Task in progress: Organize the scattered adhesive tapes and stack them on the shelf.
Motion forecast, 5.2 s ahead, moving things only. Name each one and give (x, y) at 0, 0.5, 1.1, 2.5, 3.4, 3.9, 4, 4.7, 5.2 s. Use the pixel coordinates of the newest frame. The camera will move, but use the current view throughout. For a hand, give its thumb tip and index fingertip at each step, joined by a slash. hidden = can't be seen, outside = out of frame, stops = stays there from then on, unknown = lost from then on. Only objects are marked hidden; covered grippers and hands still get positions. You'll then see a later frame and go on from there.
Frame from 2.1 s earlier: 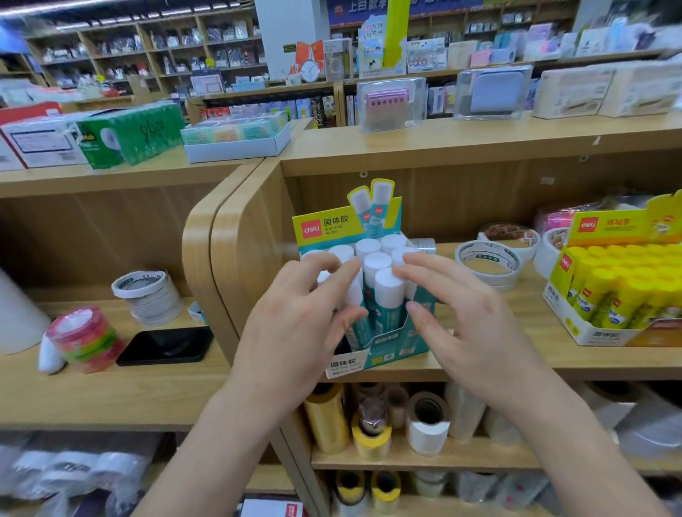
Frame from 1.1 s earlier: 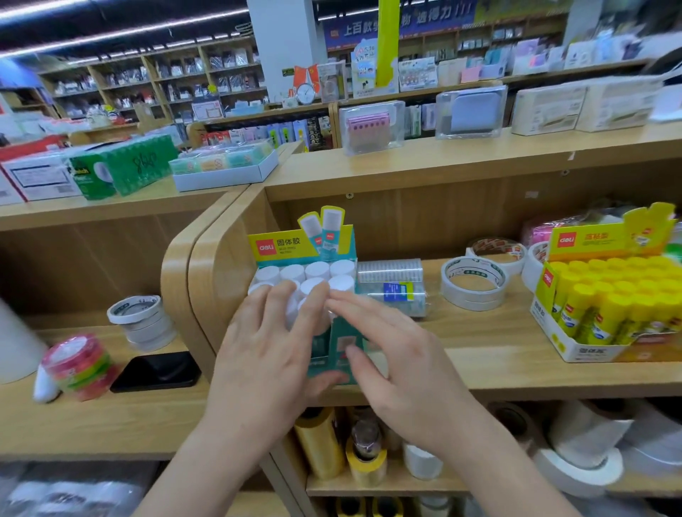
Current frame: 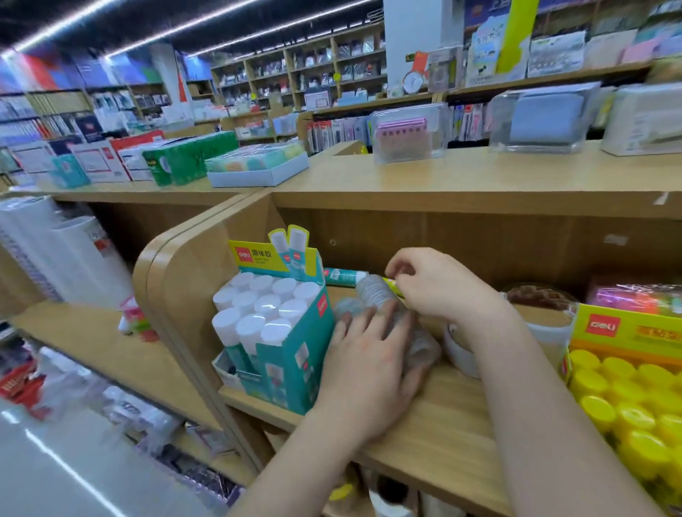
yellow glue stick: (393, 287) (390, 279) (362, 280) (345, 339) (205, 394) (141, 403) (170, 405) (219, 409) (193, 391)
teal and white glue stick: (345, 278) (345, 278) (345, 278) (423, 340) (320, 416) (267, 349) (265, 319) (245, 331) (245, 333)
clear tape pack with yellow and blue label: (350, 311) (354, 321) (383, 366) stops
long clear tape pack: (396, 314) (405, 334) (405, 325) stops
left hand: (430, 358)/(414, 303) (427, 382)/(415, 338) (410, 316)/(397, 259) (365, 356)/(353, 289) (240, 388)/(244, 347) (175, 389)/(185, 366) (201, 396)/(204, 371) (215, 430)/(225, 367) (209, 410)/(183, 319)
right hand: (398, 274)/(381, 278) (403, 289)/(395, 281) (384, 312)/(380, 287) (413, 315)/(430, 267) (268, 414)/(264, 336) (217, 363)/(248, 307) (211, 324)/(243, 271) (196, 328)/(184, 296) (187, 335)/(212, 322)

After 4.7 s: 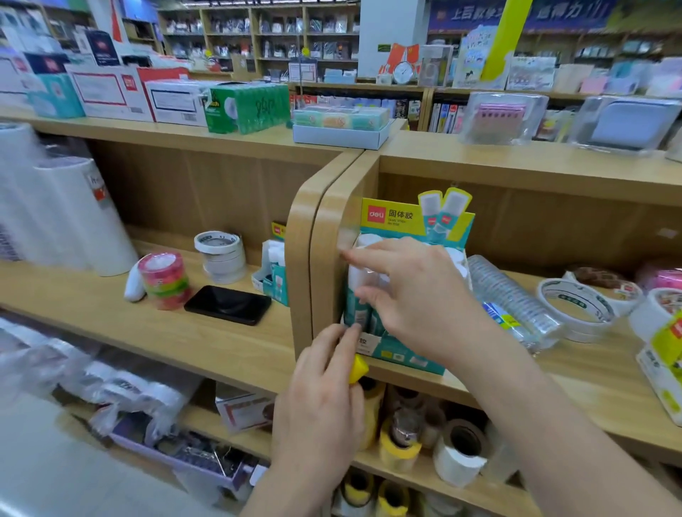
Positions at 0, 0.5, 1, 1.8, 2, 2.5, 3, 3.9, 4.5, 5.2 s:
teal display box of white glue sticks: (410, 293) (410, 293) (408, 287) (414, 250) (415, 248) (427, 242) stops
yellow glue stick: (357, 369) (353, 348) (384, 340) (410, 291) (409, 289) (426, 292) (652, 360) outside hidden hidden
teal and white glue stick: (360, 293) (355, 296) (372, 248) (372, 248) (372, 248) (372, 248) (372, 248) hidden hidden hidden
yellow display box of glue sticks: (666, 368) (666, 368) (666, 368) (666, 368) (666, 368) (666, 368) (666, 368) outside outside outside
left hand: (353, 389)/(358, 327) (355, 368)/(349, 273) (397, 340)/(377, 263) (408, 291)/(396, 219) (407, 290)/(394, 218) (432, 248)/(457, 260) outside/(655, 319) outside outside outside
right hand: (356, 283)/(339, 250) (359, 290)/(363, 279) (418, 323)/(450, 230) (428, 274)/(456, 216) (428, 272)/(455, 215) (479, 279)/(466, 262) (657, 391)/(641, 372) outside outside outside

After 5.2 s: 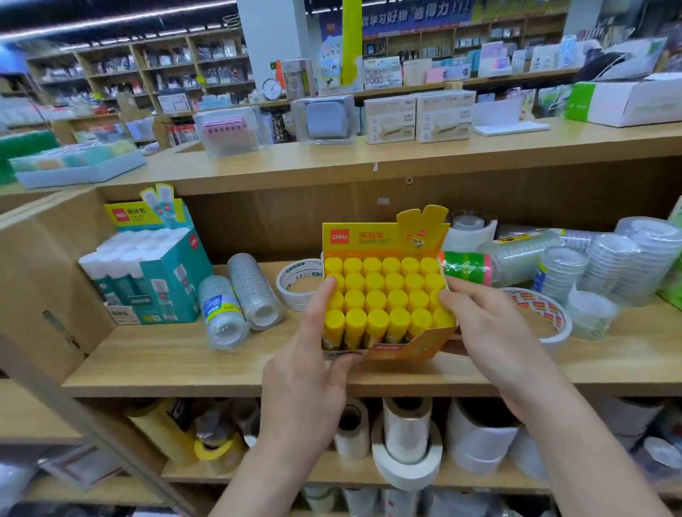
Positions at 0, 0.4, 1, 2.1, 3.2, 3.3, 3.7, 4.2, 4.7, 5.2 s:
yellow display box of glue sticks: (386, 293) (180, 289) (132, 312) (116, 318) stops
green display box of glue sticks: (673, 272) (673, 272) (673, 272) (673, 272) (673, 272) (673, 272) outside outside outside outside
wide clear tape stack with blue label: (643, 258) (643, 258) (643, 258) (643, 258) (643, 258) (643, 258) (643, 258) (643, 258) (633, 252) (596, 239)
left hand: (360, 354)/(331, 275) (165, 362)/(81, 273) (103, 379)/(93, 312) (291, 349)/(277, 371) (526, 359)/(478, 345) (503, 357)/(482, 333) (612, 355)/(617, 327) (601, 316)/(605, 293) (647, 278)/(650, 218) outside
right hand: (438, 284)/(409, 291) (194, 271)/(194, 269) (131, 341)/(152, 286) (325, 339)/(310, 311) (572, 335)/(579, 279) (575, 332)/(590, 271) outside outside outside outside

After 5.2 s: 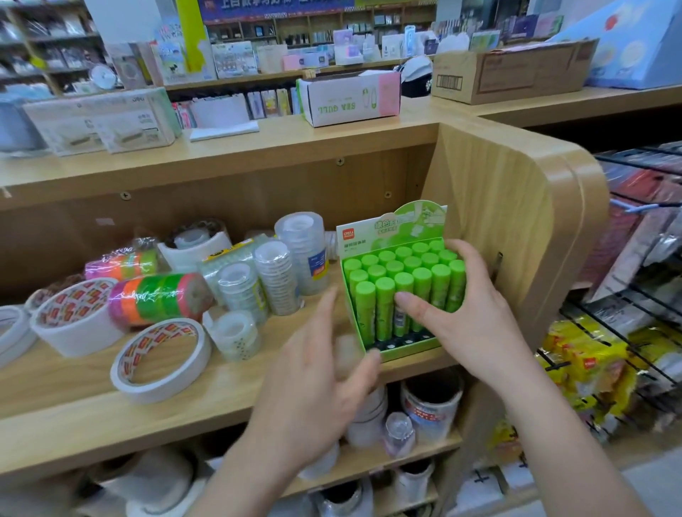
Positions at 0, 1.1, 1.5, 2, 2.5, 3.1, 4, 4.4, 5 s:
green display box of glue sticks: (403, 286) (92, 321) (37, 361) (32, 350) (66, 330) outside outside outside outside
left hand: (381, 352)/(343, 278) outside outside outside outside outside outside outside outside
right hand: (397, 296)/(440, 235) (38, 409)/(101, 297) outside/(36, 318) outside/(12, 290) (12, 383)/(25, 286) outside outside outside outside

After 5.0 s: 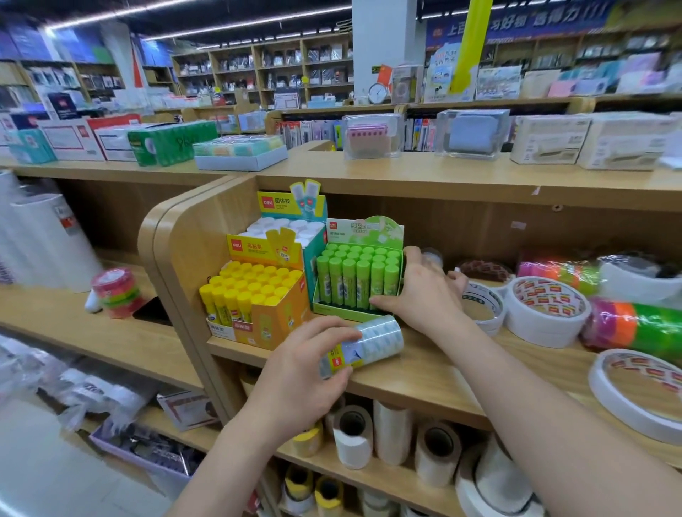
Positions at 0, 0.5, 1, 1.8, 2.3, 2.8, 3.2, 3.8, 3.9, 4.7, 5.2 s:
clear tape pack with yellow and blue label: (360, 345) (373, 337) (399, 326) (482, 320) outside outside outside outside outside outside outside
left hand: (351, 368)/(361, 335) (364, 359)/(373, 322) (406, 348)/(391, 279) (506, 371)/(467, 304) outside outside outside outside outside outside outside
right hand: (369, 294)/(403, 258) (372, 288)/(403, 257) (395, 355)/(394, 286) outside outside outside outside outside outside outside outside

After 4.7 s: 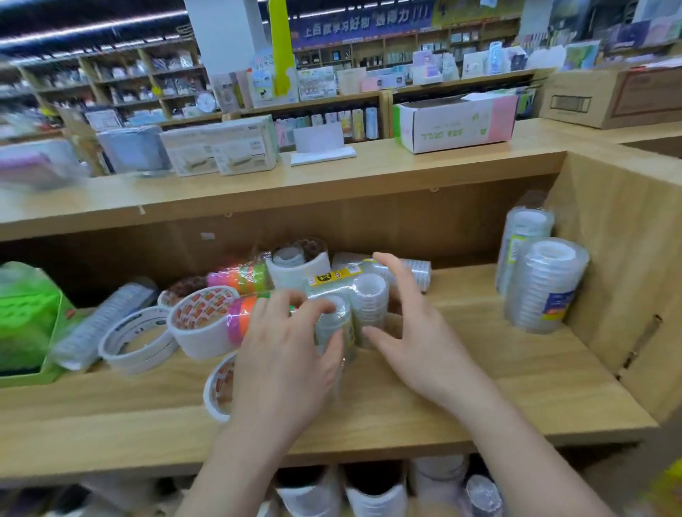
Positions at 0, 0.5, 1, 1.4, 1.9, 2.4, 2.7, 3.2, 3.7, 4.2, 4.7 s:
medium clear tape stack: (370, 307) (540, 309) (597, 305) (608, 306) (598, 305) stops
short clear tape stack with yellow label: (334, 322) (407, 282) (518, 290) (507, 263) (506, 245) (506, 245) (506, 245) (506, 245) (506, 245) (506, 245) hidden
wide yellowish tape stack: (341, 282) (341, 282) (341, 282) (341, 282) (362, 288) (418, 285) (446, 300) (450, 280) (441, 271) (437, 270) hidden
slim tall clear tape stack: (386, 270) (386, 270) (386, 270) (386, 270) (386, 270) (386, 270) (386, 270) (400, 280) (369, 258) (388, 281) (476, 274)
left hand: (338, 334)/(329, 311) (406, 298)/(386, 283) (505, 305)/(493, 255) (488, 268)/(476, 235) (375, 308)/(357, 254) (447, 303)/(405, 252) (434, 326)/(435, 264) (389, 286)/(405, 261) (366, 280)/(383, 245) (393, 287)/(405, 218) (495, 289)/(481, 210)
right hand: (361, 330)/(369, 254) (512, 323)/(550, 274) (570, 343)/(598, 282) (577, 333)/(592, 288) (486, 322)/(472, 298) (449, 324)/(461, 274) (422, 341)/(454, 258) (428, 311)/(455, 251) (426, 297)/(454, 243) (460, 283)/(471, 214) (514, 312)/(498, 274)

